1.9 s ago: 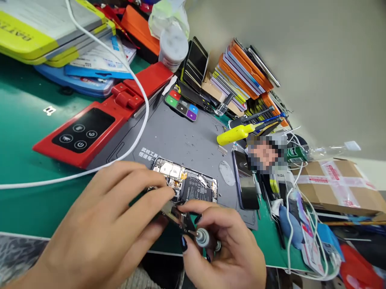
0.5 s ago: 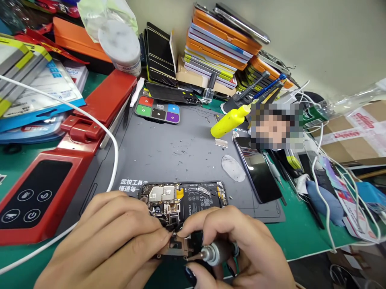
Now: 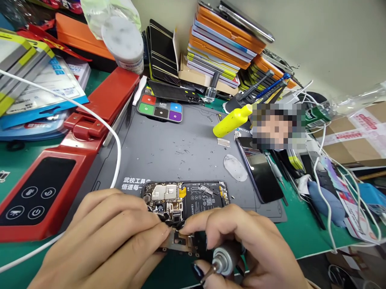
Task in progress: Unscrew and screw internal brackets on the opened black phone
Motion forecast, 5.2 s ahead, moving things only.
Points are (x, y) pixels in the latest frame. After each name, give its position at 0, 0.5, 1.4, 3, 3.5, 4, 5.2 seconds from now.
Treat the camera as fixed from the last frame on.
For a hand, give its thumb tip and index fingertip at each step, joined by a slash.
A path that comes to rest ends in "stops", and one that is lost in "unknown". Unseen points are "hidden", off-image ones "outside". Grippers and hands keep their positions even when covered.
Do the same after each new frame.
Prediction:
grey precision screwdriver: (224, 260) (227, 260) (226, 237) (227, 261) (226, 261) (224, 260) (223, 257)
black internal bracket with charging coil sheet: (183, 242) (185, 244) (183, 245) (186, 247) (187, 252) stops
left hand: (158, 228)/(167, 236) (155, 243)/(170, 239) (153, 232)/(159, 251) (153, 233)/(152, 255) (156, 234)/(146, 271) (152, 238)/(142, 273) unknown
right hand: (205, 260)/(207, 251) (210, 262)/(211, 253) (190, 280)/(212, 232) (196, 258)/(217, 253) (205, 260)/(219, 256) (201, 257)/(214, 253) (195, 263)/(215, 255)

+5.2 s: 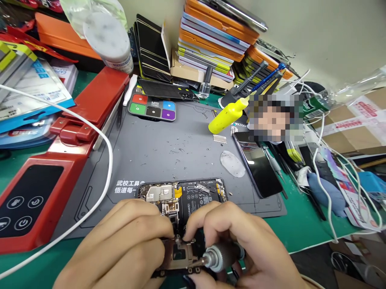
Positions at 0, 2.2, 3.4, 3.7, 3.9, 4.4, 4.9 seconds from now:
grey precision screwdriver: (218, 257) (237, 273) (208, 250) (199, 255) (192, 257) (205, 250) (195, 265)
black internal bracket with charging coil sheet: (182, 255) (183, 238) (180, 201) (179, 199) stops
right hand: (191, 264)/(209, 255) (191, 237)/(187, 218) (196, 235)/(200, 240) (193, 245)/(196, 246) (187, 247)/(193, 249) (189, 239)/(202, 244) (183, 249)/(192, 254)

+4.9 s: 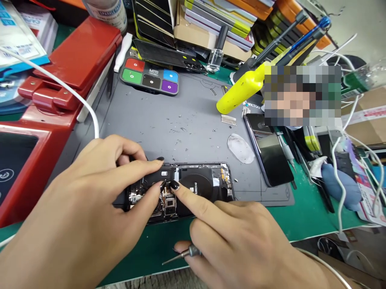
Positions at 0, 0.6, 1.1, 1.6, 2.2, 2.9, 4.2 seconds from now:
grey precision screwdriver: (194, 250) (252, 254) (244, 218) (238, 190) (219, 191) (190, 182) (226, 220)
black internal bracket with charging coil sheet: (177, 181) (179, 183) (180, 184) (181, 185) (149, 180) (142, 167) (143, 169)
right hand: (182, 234)/(190, 238) (210, 225)/(232, 241) unknown

